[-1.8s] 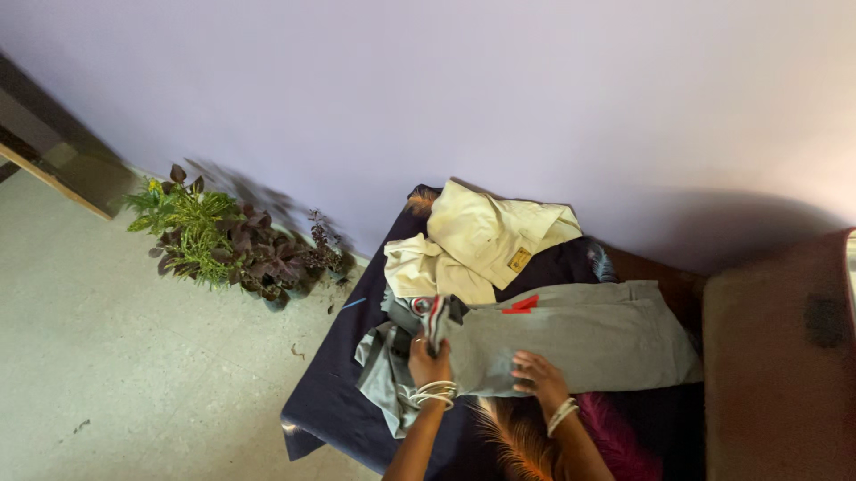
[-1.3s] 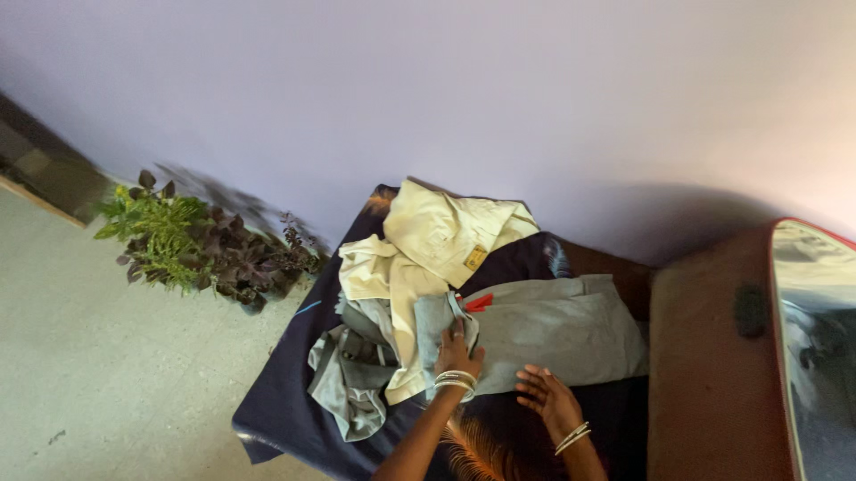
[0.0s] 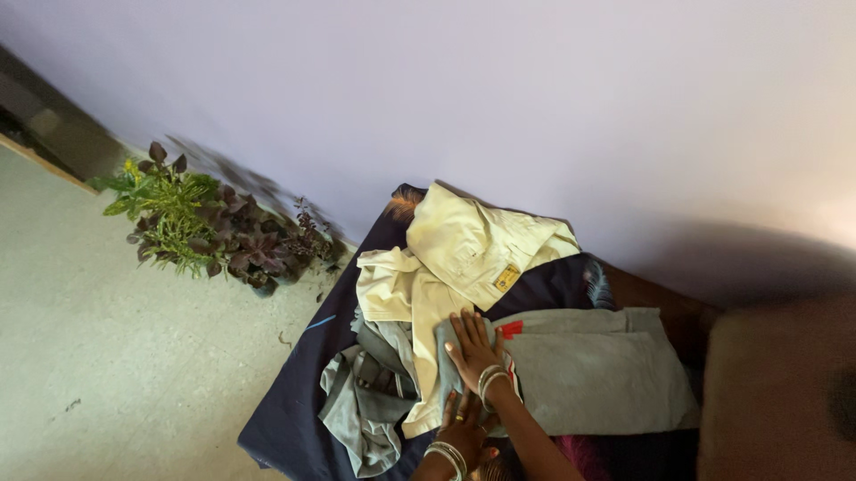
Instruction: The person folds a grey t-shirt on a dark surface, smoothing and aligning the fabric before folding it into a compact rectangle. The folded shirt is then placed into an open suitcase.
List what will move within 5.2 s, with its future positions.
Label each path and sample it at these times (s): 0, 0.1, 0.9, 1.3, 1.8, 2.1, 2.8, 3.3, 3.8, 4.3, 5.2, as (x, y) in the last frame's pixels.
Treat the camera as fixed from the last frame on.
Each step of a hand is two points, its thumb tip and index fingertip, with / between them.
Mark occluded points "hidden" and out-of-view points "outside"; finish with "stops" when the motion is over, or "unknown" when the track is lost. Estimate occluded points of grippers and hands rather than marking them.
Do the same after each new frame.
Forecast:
grey t-shirt with red logo and striped collar: (564, 371) (567, 371) (567, 390) (563, 381) (560, 385) (564, 387) (561, 385) (564, 385) (558, 385) (549, 381) (508, 401)
left hand: (496, 455)/(499, 416) (497, 452)/(497, 411) (464, 427)/(465, 354) (454, 435)/(461, 348) (462, 428)/(464, 353) (470, 409)/(476, 339) (457, 423)/(471, 337) (471, 426)/(476, 381) (460, 406)/(429, 365) (459, 372)/(431, 354) (402, 386)/(385, 371)
right hand: (447, 344)/(456, 314) (448, 342)/(455, 313) (483, 419)/(495, 377) (496, 409)/(516, 376) (497, 410)/(516, 375) (477, 391)/(490, 353) (475, 391)/(490, 352) (473, 418)/(484, 379) (521, 432)/(534, 396) (630, 424)/(640, 430) (605, 446)/(607, 447)

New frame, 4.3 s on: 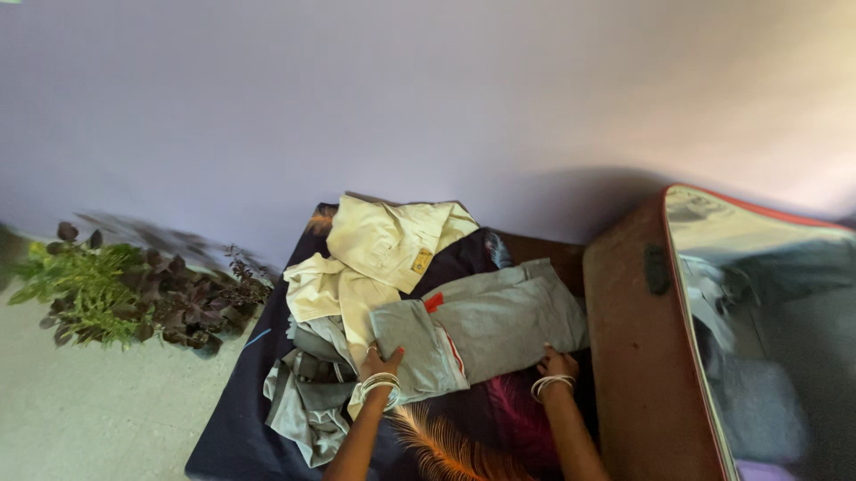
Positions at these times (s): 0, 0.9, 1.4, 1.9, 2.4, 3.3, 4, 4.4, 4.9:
grey t-shirt with red logo and striped collar: (479, 330) (446, 356) (440, 358) (427, 355) (423, 355) (418, 353) (422, 357) (422, 353) (436, 358)
left hand: (403, 346)/(376, 340) (353, 371)/(337, 366) (389, 380)/(355, 335) (379, 416)/(355, 346) (349, 349)/(341, 326) (369, 370)/(353, 331) (372, 380)/(355, 332) (369, 383)/(359, 332) (386, 376)/(368, 334)
right hand: (548, 342)/(559, 347) (532, 365)/(538, 370) (446, 377)/(452, 372) (374, 405)/(380, 362) (369, 360)/(372, 323) (367, 333)/(379, 315) (363, 361)/(372, 330) (365, 364)/(375, 332) (373, 360)/(384, 330)

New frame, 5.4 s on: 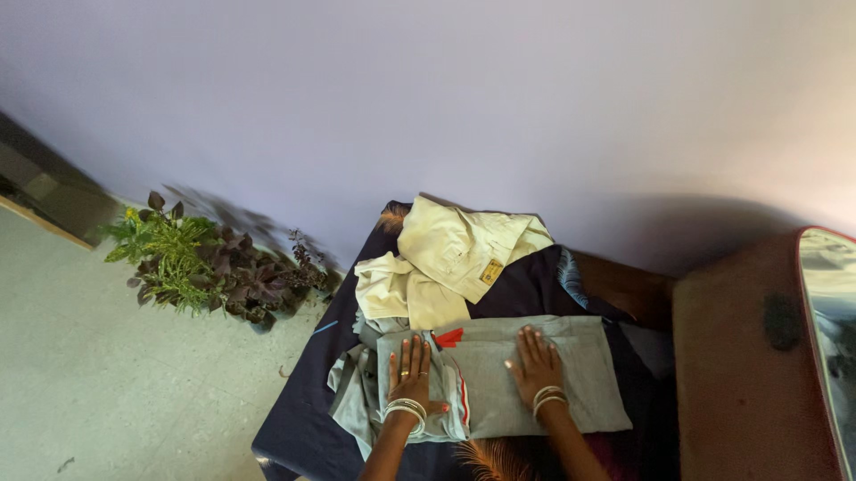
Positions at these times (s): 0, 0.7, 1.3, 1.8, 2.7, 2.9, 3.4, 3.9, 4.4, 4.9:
left hand: (447, 410)/(422, 341) (449, 411)/(423, 343) (450, 411)/(422, 342) (449, 409)/(422, 341) (448, 410)/(420, 343) (448, 408)/(421, 341) (445, 406)/(419, 339) (447, 411)/(443, 374) stops
right hand: (507, 358)/(520, 327) (468, 355)/(478, 321) (490, 366)/(513, 331) (551, 366)/(567, 339) (539, 359)/(554, 333) (514, 401)/(526, 369) (559, 390)/(574, 367) (486, 430)/(490, 389) (537, 401)/(561, 378) (502, 376)/(512, 340)

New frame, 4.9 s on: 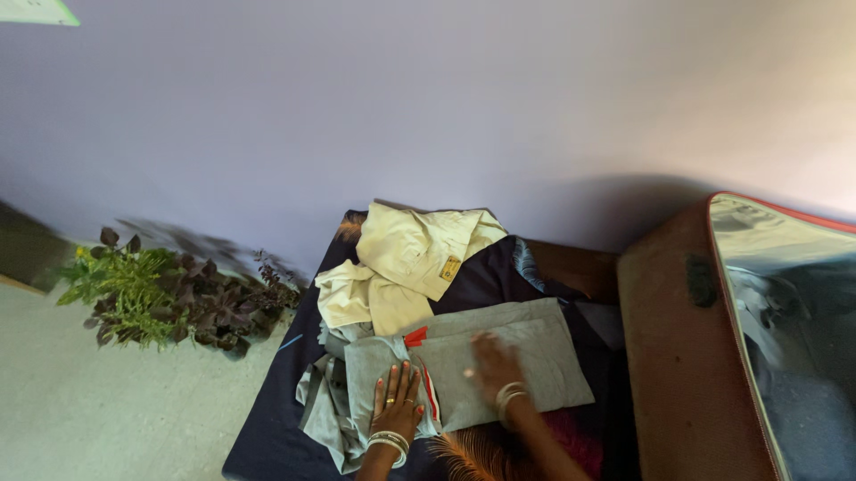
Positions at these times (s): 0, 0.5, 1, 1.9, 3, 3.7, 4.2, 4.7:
grey t-shirt with red logo and striped collar: (465, 369) (465, 369) (464, 372) (468, 365) (505, 356) (507, 357) (503, 352) (500, 351)
left hand: (422, 406)/(415, 370) (420, 407)/(413, 371) (424, 408)/(415, 372) (386, 388)/(352, 369) (489, 384)/(480, 356) (455, 396)/(421, 363) (466, 400)/(445, 363) (471, 405)/(439, 366)
right hand: (470, 370)/(477, 335) (548, 378)/(571, 352) (567, 378)/(586, 378) (484, 403)/(481, 382) (508, 375)/(505, 367) (466, 362)/(472, 349) (445, 386)/(439, 352) (432, 355)/(430, 325)

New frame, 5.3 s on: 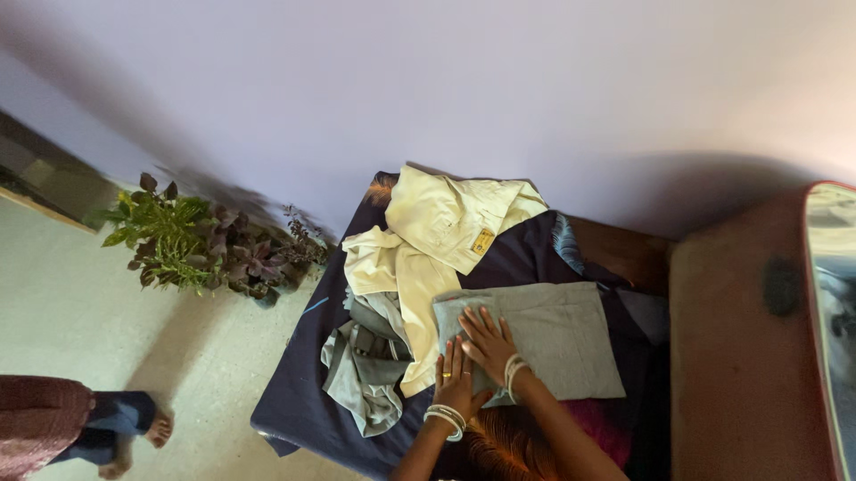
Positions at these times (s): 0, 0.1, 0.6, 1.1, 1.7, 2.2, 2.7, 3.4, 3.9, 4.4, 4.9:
left hand: (490, 393)/(464, 348) (492, 392)/(465, 344) (489, 417)/(466, 349) (481, 357)/(469, 312) (489, 373)/(466, 314) (492, 379)/(469, 315) (486, 402)/(473, 357) (473, 404)/(474, 398) (467, 411)/(469, 406) (483, 394)/(480, 361) (484, 387)/(467, 346)
right hand: (465, 344)/(463, 314) (472, 363)/(472, 330) (503, 432)/(491, 396) (484, 350)/(489, 321) (469, 346)/(480, 304) (476, 346)/(489, 308) (494, 381)/(499, 349) (498, 398)/(492, 387) (510, 405)/(502, 394) (500, 398)/(497, 381) (496, 395)/(502, 360)

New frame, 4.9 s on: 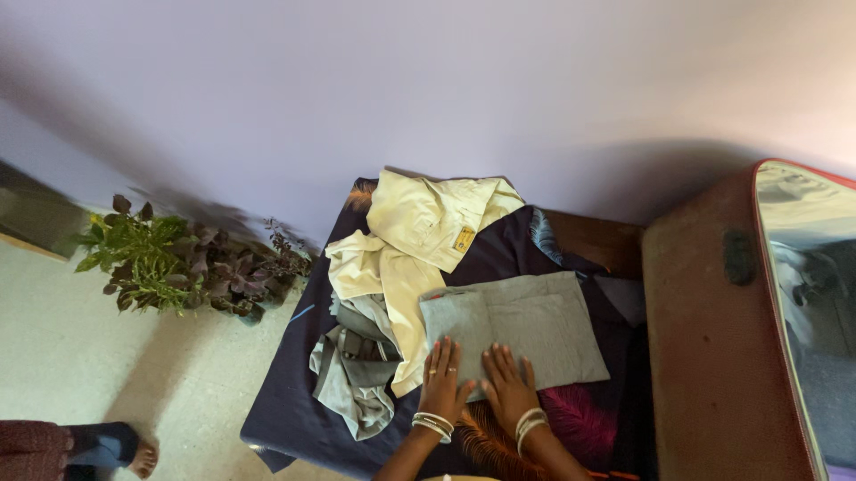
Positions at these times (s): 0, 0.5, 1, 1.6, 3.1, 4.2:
grey t-shirt with red logo and striped collar: (512, 335) (510, 331) (514, 335) (513, 328) (502, 338) (482, 340)
left hand: (473, 377)/(454, 339) (456, 338)/(441, 304) (466, 351)/(442, 309) (477, 368)/(451, 318) (487, 397)/(471, 345) (489, 398)/(472, 346)
right hand: (486, 383)/(488, 350) (455, 337)/(463, 305) (455, 335)/(458, 300) (465, 358)/(469, 320) (574, 353)/(581, 338) (518, 389)/(508, 371)

